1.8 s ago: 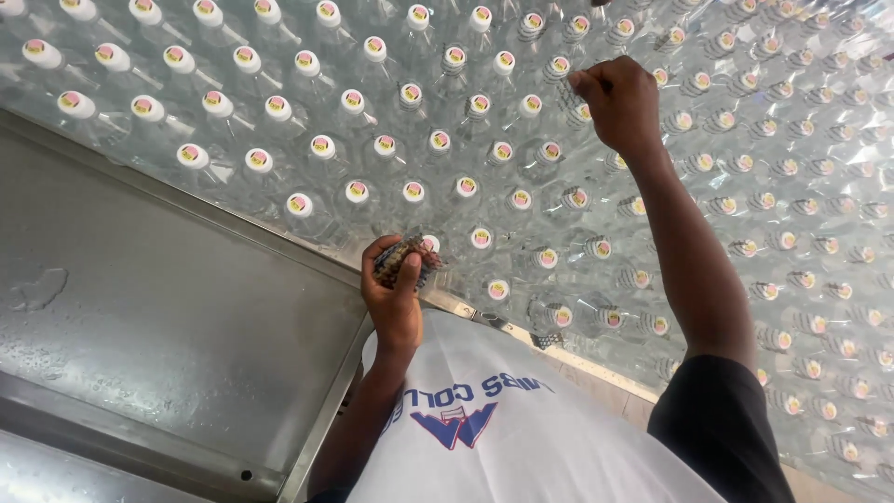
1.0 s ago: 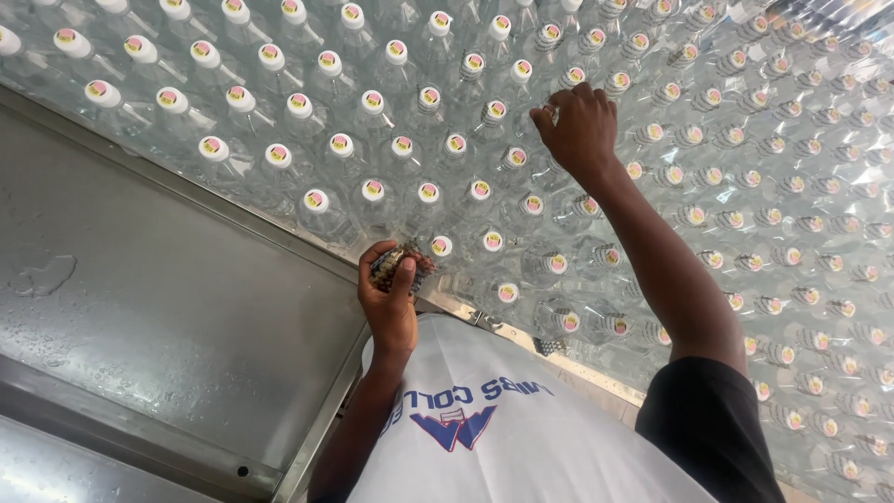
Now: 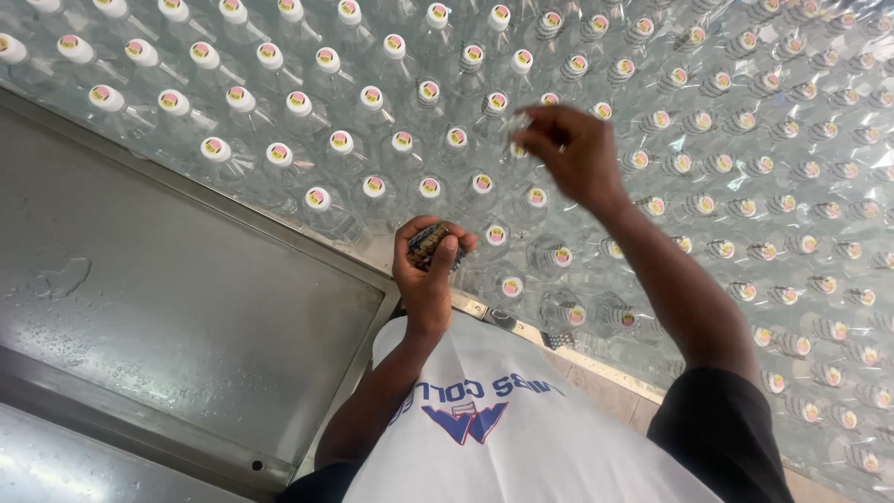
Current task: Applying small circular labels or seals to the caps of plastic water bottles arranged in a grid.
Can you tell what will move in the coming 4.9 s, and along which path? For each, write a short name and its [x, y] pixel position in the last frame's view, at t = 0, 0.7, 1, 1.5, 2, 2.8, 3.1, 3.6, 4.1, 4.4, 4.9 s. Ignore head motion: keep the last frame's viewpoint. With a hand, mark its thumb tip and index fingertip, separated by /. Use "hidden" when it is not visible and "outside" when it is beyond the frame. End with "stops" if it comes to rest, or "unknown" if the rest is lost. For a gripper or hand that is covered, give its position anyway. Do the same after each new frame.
bundle of patterned plastic cap seals: [434, 246] [397, 254] [401, 255] [429, 255] [449, 269] [399, 301] [350, 325] [309, 347] [326, 311] [336, 304] [343, 296]
clear printed cap seal: [503, 133] [525, 60] [523, 61] [551, 106] [551, 106] hidden hidden hidden hidden hidden hidden
clear printed cap seal: hidden hidden hidden hidden hidden [417, 225] [360, 177] [321, 195] stops
left hand: [451, 237]/[432, 220] [409, 245]/[393, 234] [414, 247]/[398, 233] [441, 247]/[426, 226] [455, 264]/[445, 238] [400, 293]/[391, 273] [348, 317]/[339, 302] [303, 339]/[295, 327] [320, 299]/[304, 290] [322, 299]/[313, 283] [325, 302]/[312, 271]
right hand: [514, 138]/[522, 112] [529, 46]/[541, 69] [507, 72]/[533, 69] [463, 228]/[465, 205] [462, 262]/[462, 250] [420, 210]/[421, 207] [348, 164]/[372, 170] [311, 180]/[338, 185] [335, 214]/[321, 171] [324, 295]/[321, 281] [343, 302]/[338, 273]

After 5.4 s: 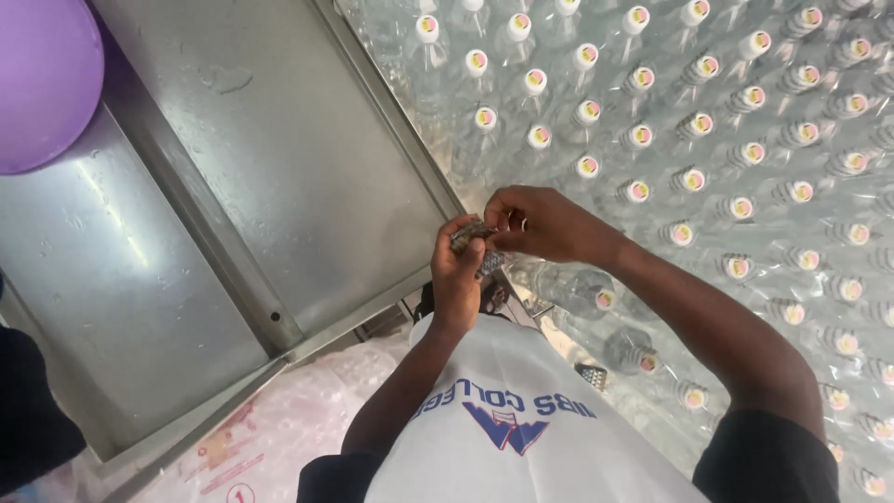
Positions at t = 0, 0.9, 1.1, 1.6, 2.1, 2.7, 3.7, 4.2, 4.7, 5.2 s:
bundle of patterned plastic cap seals: [475, 245] [421, 236] [395, 225] [390, 205] [432, 193] [463, 193] [429, 182] [423, 189] [445, 199] [469, 195]
clear printed cap seal: [487, 231] [569, 61] [548, 72] [537, 85] [531, 80] stops
clear printed cap seal: hidden hidden hidden hidden hidden [482, 186] [588, 44] [585, 55] stops
left hand: [480, 240]/[468, 215] [418, 229]/[408, 213] [394, 217]/[385, 204] [387, 197]/[384, 186] [435, 185]/[426, 167] [467, 190]/[456, 168] [439, 173]/[427, 161] [432, 180]/[420, 167] [455, 190]/[443, 173] [471, 198]/[461, 170]
right hand: [492, 244]/[494, 227] [567, 43]/[579, 68] [555, 47]/[589, 83] [524, 82]/[547, 82] [490, 116]/[502, 92] [491, 176]/[486, 170] [583, 44]/[600, 52] [570, 71]/[592, 52] [485, 158]/[488, 145] [487, 192]/[487, 173]

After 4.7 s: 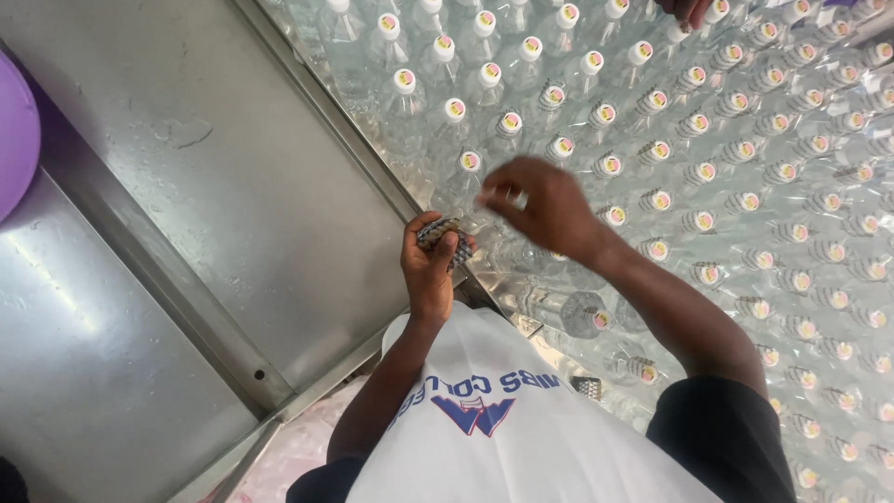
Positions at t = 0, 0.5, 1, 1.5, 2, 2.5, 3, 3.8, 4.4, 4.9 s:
bundle of patterned plastic cap seals: [443, 240] [466, 234] [464, 231] [420, 228] [412, 224] [412, 222] [417, 223] [446, 210] [465, 215] [417, 214]
clear printed cap seal: hidden [490, 220] [511, 195] [621, 50] [607, 48] [599, 50] [593, 58] [597, 49] [597, 49] hidden
clear printed cap seal: hidden hidden hidden hidden hidden hidden hidden hidden [497, 183] [483, 91]
left hand: [452, 232]/[437, 215] [470, 238]/[455, 210] [467, 233]/[451, 207] [424, 228]/[406, 208] [413, 223]/[397, 205] [414, 223]/[398, 204] [420, 222]/[404, 204] [455, 211]/[433, 189] [473, 213]/[452, 191] [422, 212]/[403, 198]
right hand: [483, 201]/[483, 189] [486, 232]/[485, 214] [516, 185]/[511, 175] [627, 37]/[643, 68] [614, 36]/[621, 51] [607, 33]/[625, 70] [579, 66]/[598, 52] [524, 139]/[529, 123] [509, 171]/[500, 162] [483, 76]/[508, 100]

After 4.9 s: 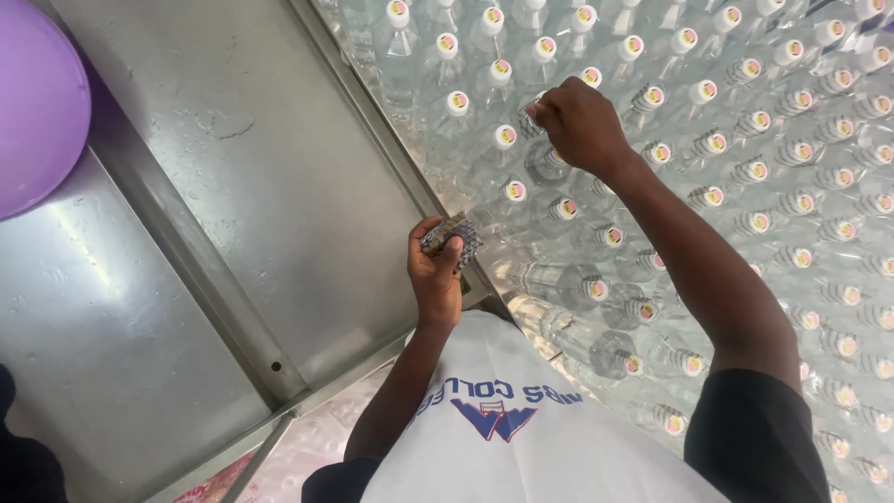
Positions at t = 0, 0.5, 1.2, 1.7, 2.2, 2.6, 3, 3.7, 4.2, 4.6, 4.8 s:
bundle of patterned plastic cap seals: [451, 240] [432, 254] [421, 265] [425, 263] [459, 246] [467, 241] [443, 236] [440, 234] [435, 238] [439, 238] [463, 219]
clear printed cap seal: [531, 120] [517, 132] [509, 134] stops
clear printed cap seal: hidden hidden hidden hidden [475, 243] [538, 204] [566, 102] [542, 101] stops
left hand: [457, 240]/[438, 221] [436, 256]/[416, 238] [425, 266]/[404, 246] [429, 266]/[410, 244] [472, 245]/[449, 218] [474, 243]/[453, 220] [452, 234]/[431, 217] [444, 233]/[424, 217] [440, 236]/[422, 220] [446, 237]/[425, 220] [471, 217]/[447, 195]
right hand: [532, 105]/[555, 131] [524, 106]/[545, 140] [523, 108]/[557, 143] [491, 154]/[507, 126] [480, 245]/[486, 232] [531, 182]/[528, 175] [570, 78]/[592, 109] [544, 82]/[562, 107] [523, 122]/[538, 98] [529, 132]/[544, 61] [511, 172]/[510, 155]

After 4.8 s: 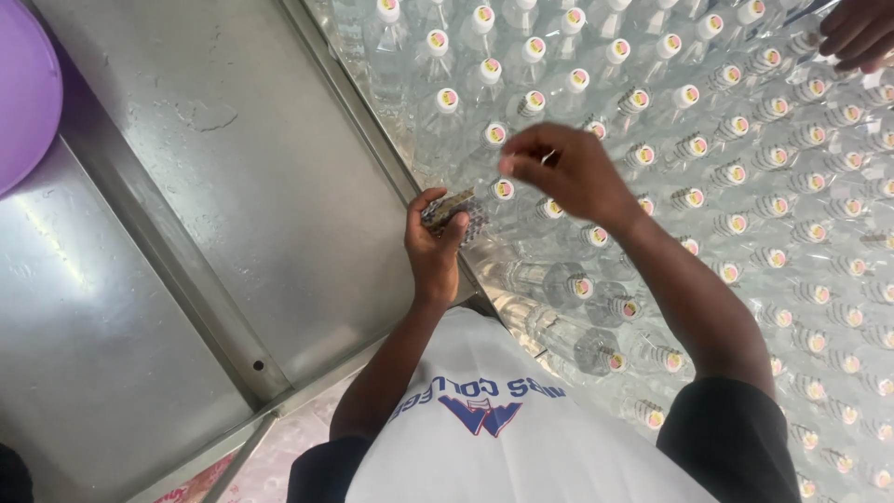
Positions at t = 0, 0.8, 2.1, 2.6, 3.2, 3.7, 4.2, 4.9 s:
bundle of patterned plastic cap seals: [454, 217] [456, 223] [470, 218] [470, 224] [440, 221] [436, 220] stops
clear printed cap seal: hidden [609, 83] [576, 79] stops
clear printed cap seal: hidden hidden [489, 207] [610, 107] [632, 47] [637, 35] [612, 50] [611, 53]
left hand: [462, 214]/[438, 192] [464, 223]/[441, 201] [482, 217]/[460, 196] [480, 219]/[460, 198] [448, 217]/[428, 199] stops
right hand: [504, 169]/[503, 153] [609, 65]/[616, 74] [491, 207]/[494, 201] [613, 86]/[611, 90] [641, 28]/[659, 60] [643, 23]/[644, 54] [602, 45]/[613, 57] [597, 64]/[615, 60]

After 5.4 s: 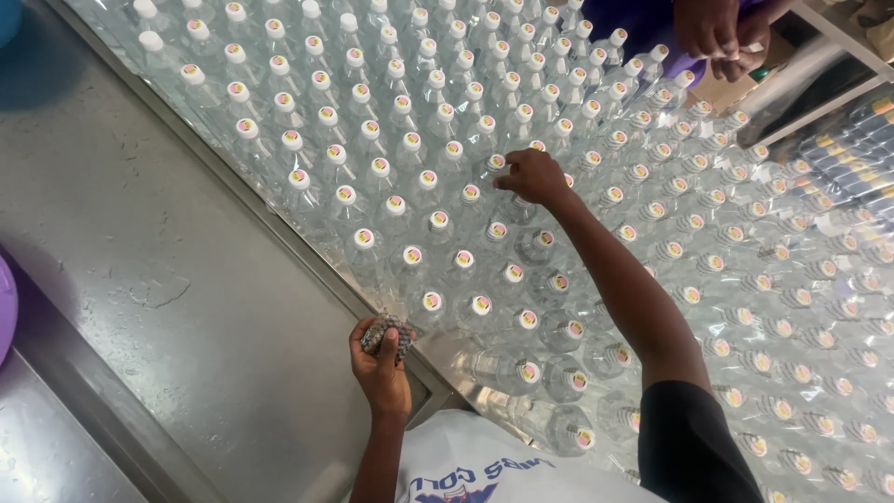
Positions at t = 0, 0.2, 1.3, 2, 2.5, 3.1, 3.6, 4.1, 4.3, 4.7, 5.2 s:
bundle of patterned plastic cap seals: [386, 338] [392, 333] [399, 340] [434, 313] [431, 324] [390, 330] [373, 353] [385, 359] [383, 363] [334, 416] [296, 435]
clear printed cap seal: hidden hidden hidden [448, 305] [539, 189] [539, 146] [493, 167] hidden hidden hidden hidden
clear printed cap seal: hidden hidden hidden hidden hidden hidden hidden [396, 347] [396, 331] [419, 158] [440, 168]
left hand: [393, 332]/[374, 320] [398, 326]/[380, 313] [405, 337]/[385, 322] [447, 312]/[423, 292] [440, 315]/[420, 299] [398, 325]/[378, 310] [382, 344]/[362, 332] [397, 359]/[370, 334] [388, 356]/[368, 336] [337, 411]/[321, 397] [293, 426]/[277, 422]
right hand: [495, 184]/[519, 180] [489, 169]/[501, 140] [492, 174]/[492, 148] [451, 311]/[449, 300] [540, 177]/[541, 178] [544, 134]/[561, 159] [493, 161]/[511, 131] [394, 344]/[389, 343] [403, 317]/[398, 315] [423, 150]/[428, 156] [443, 157]/[469, 171]

